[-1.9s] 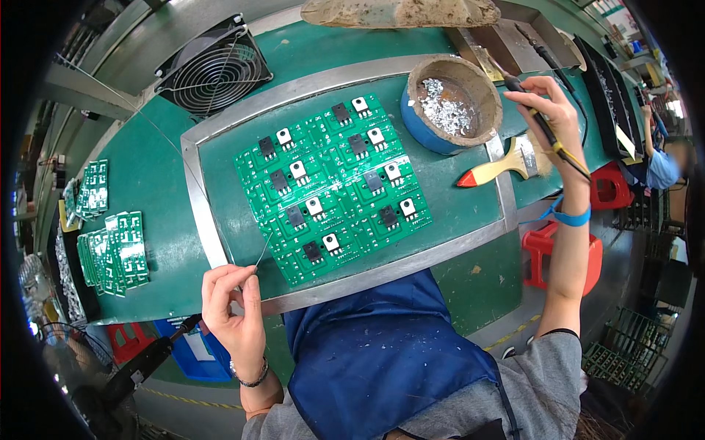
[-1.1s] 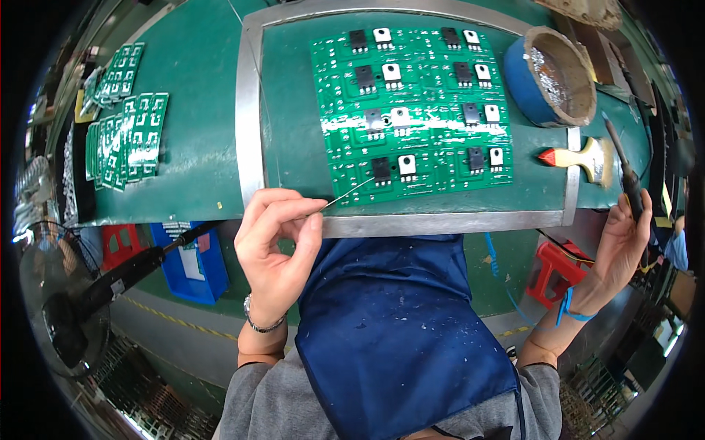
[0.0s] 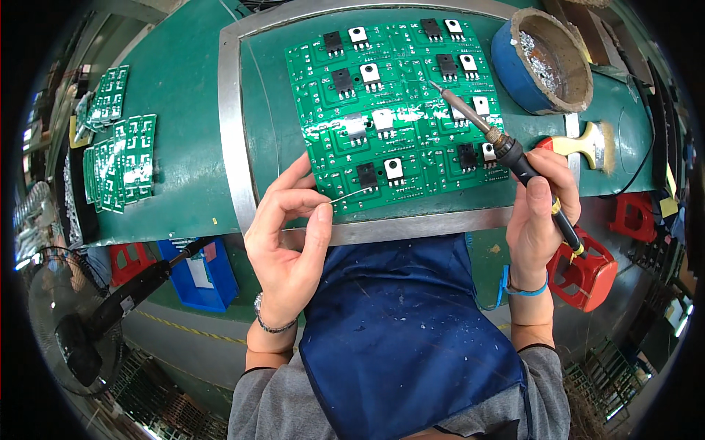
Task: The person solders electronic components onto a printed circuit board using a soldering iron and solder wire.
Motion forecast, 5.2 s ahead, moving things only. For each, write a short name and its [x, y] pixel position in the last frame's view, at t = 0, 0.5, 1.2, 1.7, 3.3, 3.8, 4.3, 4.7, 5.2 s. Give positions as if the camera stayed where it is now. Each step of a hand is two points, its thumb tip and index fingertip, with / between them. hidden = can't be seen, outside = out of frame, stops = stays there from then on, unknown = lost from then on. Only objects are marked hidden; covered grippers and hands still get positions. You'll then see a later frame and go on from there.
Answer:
soldering iron with black and yellow handle: [509, 152] [530, 232] [457, 247] [453, 243] [444, 250] [446, 249] [472, 247] stops
thin silver solder wire: [333, 201] [328, 210] [348, 206] [351, 203] [344, 201] [351, 200] [379, 200] [383, 197] [390, 193]
left hand: [326, 205]/[323, 199] [319, 223]/[313, 206] [333, 217]/[334, 204] [334, 217]/[337, 202] [325, 212]/[326, 200] [333, 217]/[335, 196] [358, 215]/[365, 197] [360, 214]/[372, 197] [367, 213]/[381, 194]
right hand: [533, 184]/[527, 155] [535, 282]/[555, 243] [465, 280]/[469, 268] [460, 272]/[464, 266] [458, 280]/[454, 274] [455, 281]/[457, 276] [473, 281]/[483, 271] [473, 275]/[482, 268] [472, 273]/[482, 267]

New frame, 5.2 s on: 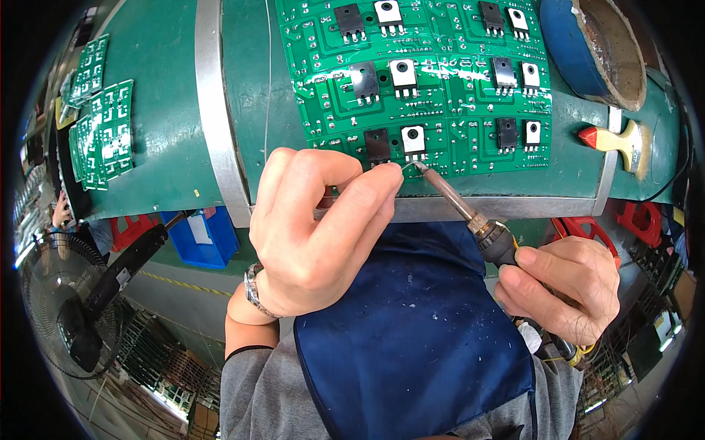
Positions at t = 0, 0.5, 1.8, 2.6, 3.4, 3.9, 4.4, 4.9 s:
soldering iron with black and yellow handle: [495, 242] [497, 244] [563, 232] [562, 228] stops
thin silver solder wire: [403, 168] [375, 178] [479, 170] [484, 166] [479, 164] [453, 168] [466, 151] [464, 150]
left hand: [373, 189]/[391, 172] [358, 193]/[364, 173] [436, 188]/[472, 169] [446, 180]/[479, 167] [440, 179]/[471, 163] [466, 193]/[477, 115] [458, 186]/[483, 119] [456, 183]/[483, 120]
right hand: [491, 277]/[506, 278] [492, 275]/[507, 276] [558, 262]/[575, 257] [560, 261]/[575, 254] unknown

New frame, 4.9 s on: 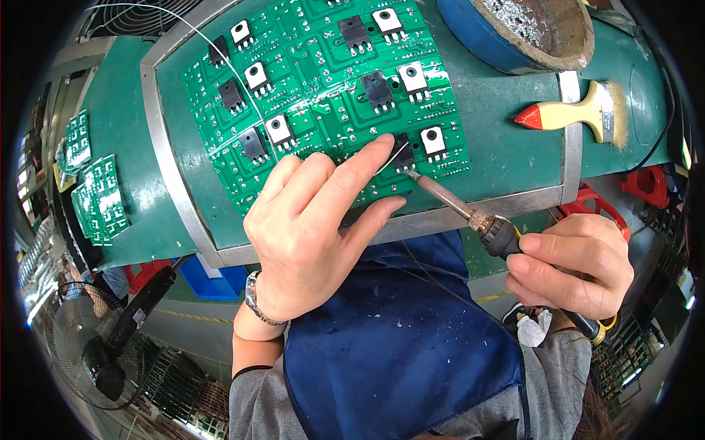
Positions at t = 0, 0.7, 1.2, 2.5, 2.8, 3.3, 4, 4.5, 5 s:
soldering iron with black and yellow handle: [498, 235] [523, 246] [528, 233] [522, 226] [525, 228] [522, 225] [548, 250] [619, 130] [407, 238]
thin silver solder wire: [377, 174] [376, 165] [413, 174] [422, 174] [424, 171] [283, 109] [380, 184] [277, 233] [251, 182]
left hand: [382, 205]/[383, 141] [382, 204]/[379, 139] [383, 192]/[397, 173] [390, 190]/[407, 172] [394, 190]/[408, 168] [414, 209]/[418, 131] [405, 206]/[398, 152] [275, 247]/[264, 223] [244, 196]/[229, 181]
right hand: [506, 267]/[515, 265] [523, 278]/[536, 279] [529, 271]/[542, 259] [528, 262]/[538, 251] [529, 267]/[541, 253] [527, 263]/[539, 250] [540, 293]/[563, 279] [631, 163]/[643, 139] [419, 301]/[429, 250]

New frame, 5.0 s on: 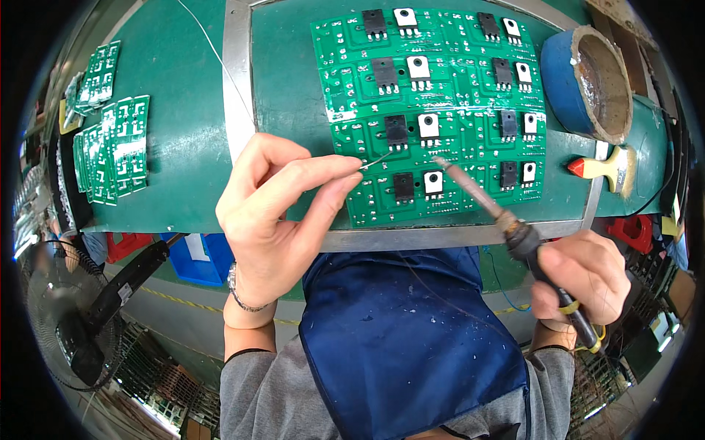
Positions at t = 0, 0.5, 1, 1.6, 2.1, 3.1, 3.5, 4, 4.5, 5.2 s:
soldering iron with black and yellow handle: [522, 241] [484, 221] [482, 222] [483, 219] [482, 218] [509, 216] [513, 214] [512, 210] [512, 210] [579, 212]
thin silver solder wire: [363, 166] [369, 166] [370, 164] [375, 161] [361, 155] [401, 155] [405, 153] [408, 154] [400, 155] [485, 149]
left hand: [342, 178]/[343, 158] [348, 177]/[352, 157] [349, 174]/[353, 154] [354, 170]/[360, 150] [344, 167]/[350, 144] [374, 167]/[391, 148] [377, 164]/[394, 144] [380, 165]/[397, 146] [371, 170]/[389, 139] [456, 159]/[478, 141]
right hand: [518, 291]/[547, 249] [485, 278]/[504, 235] [486, 264]/[497, 234] [487, 266]/[497, 233] [486, 261]/[499, 233] [509, 260]/[524, 230] [516, 257]/[532, 224] [518, 250]/[531, 219] [518, 251]/[532, 218] [584, 261]/[596, 216]

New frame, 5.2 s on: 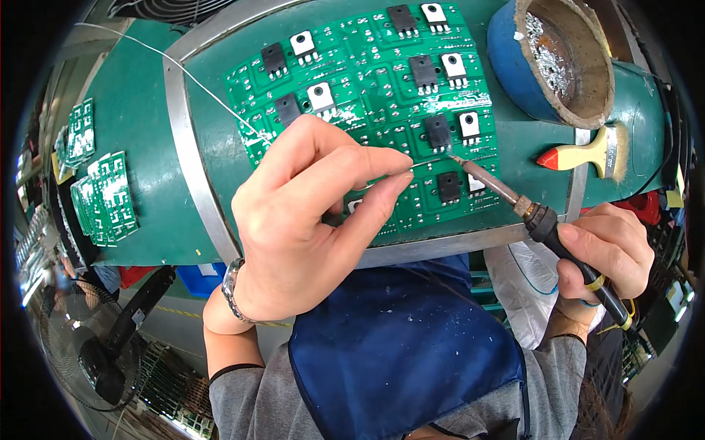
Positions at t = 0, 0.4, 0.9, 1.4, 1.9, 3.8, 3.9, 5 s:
soldering iron with black and yellow handle: [541, 222] [534, 211] [529, 208] [532, 208] [530, 207] [617, 159] [624, 161] [574, 225]
thin silver solder wire: [413, 166] [420, 159] [416, 158] [426, 157] [296, 124] [402, 113] [402, 113] [419, 155]
left hand: [384, 181]/[398, 162] [390, 173]/[408, 155] [389, 172]/[409, 153] [398, 170]/[417, 152] [400, 159]/[417, 154] [415, 137]/[419, 110] [415, 136]/[419, 109] [392, 161]/[406, 145]
right hand: [545, 280]/[564, 225] [545, 275]/[556, 222] [538, 264]/[550, 220] [542, 264]/[555, 220] [539, 251]/[552, 216] [638, 189]/[643, 168] [639, 189]/[644, 169] [574, 280]/[596, 235]

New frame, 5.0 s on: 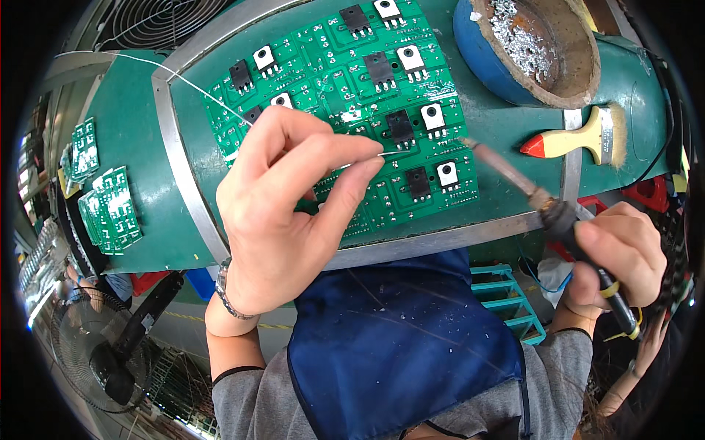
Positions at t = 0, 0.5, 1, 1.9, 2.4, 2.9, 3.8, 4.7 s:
soldering iron with black and yellow handle: [559, 218] [505, 208] [502, 207] [580, 211] [530, 202] [527, 200] [525, 200] [615, 178]
thin silver solder wire: [381, 155] [388, 154] [379, 152] [418, 149] [416, 147] [417, 146] [414, 139] [395, 305]
left hand: [356, 163]/[366, 147] [363, 167]/[376, 147] [355, 167]/[366, 146] [382, 168]/[402, 144] [383, 167]/[403, 143] [385, 165]/[404, 141] [384, 162]/[399, 137] [370, 312]/[377, 302]
right hand: [562, 279]/[584, 228] [518, 249]/[525, 219] [520, 262]/[528, 222] [579, 270]/[602, 219] [537, 268]/[551, 217] [536, 265]/[549, 215] [532, 269]/[548, 216] [624, 235]/[622, 174]

